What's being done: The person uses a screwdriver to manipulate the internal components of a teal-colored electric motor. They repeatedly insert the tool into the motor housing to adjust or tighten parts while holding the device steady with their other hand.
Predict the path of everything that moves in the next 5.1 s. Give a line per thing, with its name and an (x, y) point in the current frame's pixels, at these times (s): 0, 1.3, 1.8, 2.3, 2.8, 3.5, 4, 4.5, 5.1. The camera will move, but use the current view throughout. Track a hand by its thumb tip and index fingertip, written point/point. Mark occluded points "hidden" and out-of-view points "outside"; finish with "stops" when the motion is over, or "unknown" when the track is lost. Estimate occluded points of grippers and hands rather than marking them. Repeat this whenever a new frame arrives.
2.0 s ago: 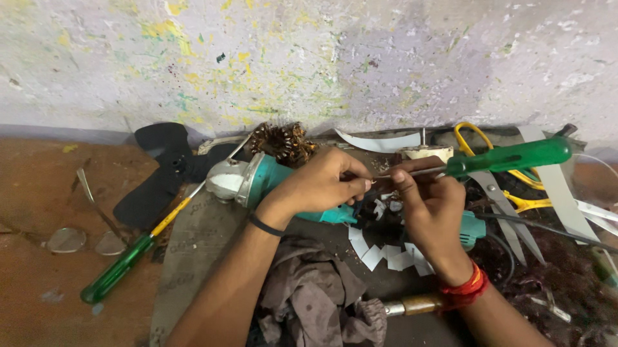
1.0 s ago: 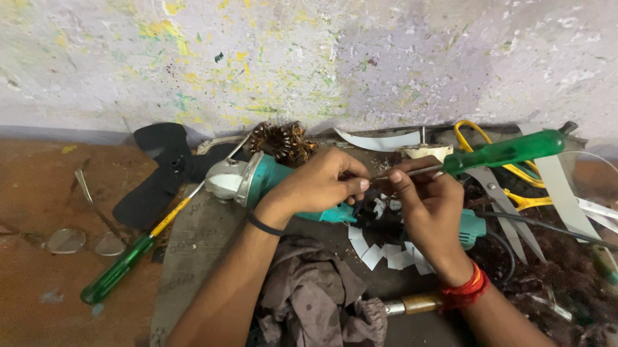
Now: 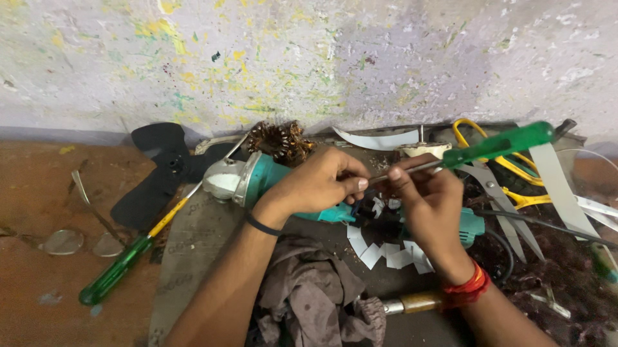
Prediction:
right hand: (394, 169)/(394, 171) (398, 170)/(398, 173) (397, 169)/(397, 173) (397, 168)/(398, 173) (398, 168)/(399, 171) (400, 169)/(399, 173) (406, 167)/(405, 170) (397, 172)/(396, 176) (399, 174)/(399, 178)

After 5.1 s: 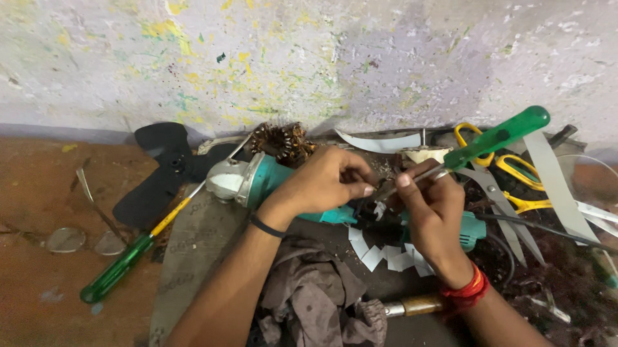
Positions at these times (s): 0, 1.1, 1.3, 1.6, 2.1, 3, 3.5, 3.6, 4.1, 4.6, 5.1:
green-handled screwdriver with bare steel shaft: (462, 157) (337, 236) stops
left hand: (370, 192)/(372, 183) (371, 200)/(375, 175) (368, 193)/(378, 182) (360, 210)/(373, 192) (360, 206)/(367, 191) (359, 208)/(357, 201) (359, 210)/(360, 197) (361, 211)/(361, 193) (361, 208)/(364, 191) (362, 208)/(364, 194) (365, 206)/(365, 189)
right hand: (403, 177)/(403, 181) (403, 179)/(399, 175) (390, 192)/(383, 171) (387, 205)/(377, 189) (388, 210)/(371, 200) (389, 220)/(373, 203) (378, 198)/(378, 178) (374, 195)/(377, 182) (376, 214)/(367, 201) (368, 217)/(368, 208) (382, 210)/(374, 197)

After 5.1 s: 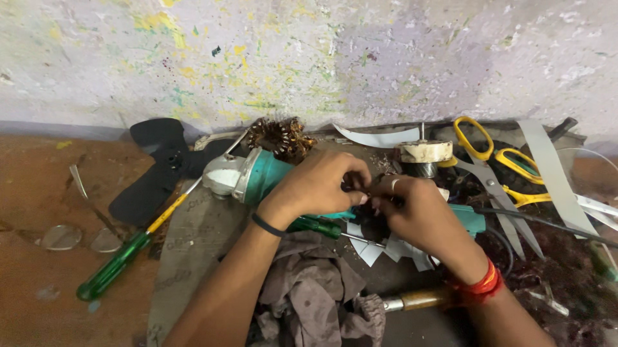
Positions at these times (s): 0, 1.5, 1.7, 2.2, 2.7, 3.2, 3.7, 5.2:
teal vented rear housing cover: (464, 220) (432, 216) (431, 217) (429, 212) (419, 194) (406, 197) (394, 198) (397, 209)
left hand: (363, 201)/(363, 183) (374, 214)/(373, 187) (344, 241)/(361, 178) (342, 216)/(357, 172) (347, 198)/(356, 159) (345, 200)/(357, 162) (341, 202)/(353, 163) (371, 195)/(374, 186)
right hand: (380, 205)/(372, 191) (432, 243)/(419, 191) (427, 243)/(415, 191) (431, 236)/(416, 186) (415, 217)/(407, 160) (397, 217)/(387, 167) (386, 217)/(377, 167) (395, 222)/(385, 181)

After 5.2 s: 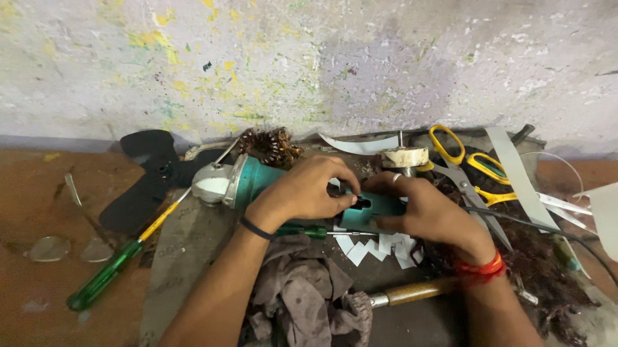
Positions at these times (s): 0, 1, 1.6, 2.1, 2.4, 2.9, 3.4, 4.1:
teal angle grinder motor body: (259, 185) (258, 185) (279, 192) (275, 190) (270, 193) (267, 194) (266, 185) (261, 185)
teal vented rear housing cover: (377, 212) (373, 211) (374, 210) (391, 201) (388, 201) (381, 203) (380, 185) (384, 181)
left hand: (353, 200)/(356, 192) (337, 201)/(344, 198) (293, 227)/(304, 181) (305, 221)/(322, 170) (303, 221)/(317, 170) (288, 218)/(319, 176) (299, 208)/(304, 159) (295, 209)/(302, 156)
right hand: (375, 225)/(365, 187) (371, 227)/(358, 183) (370, 228)/(358, 182) (386, 225)/(378, 173) (383, 226)/(376, 174) (379, 228)/(366, 177) (416, 206)/(406, 182) (421, 191)/(425, 185)

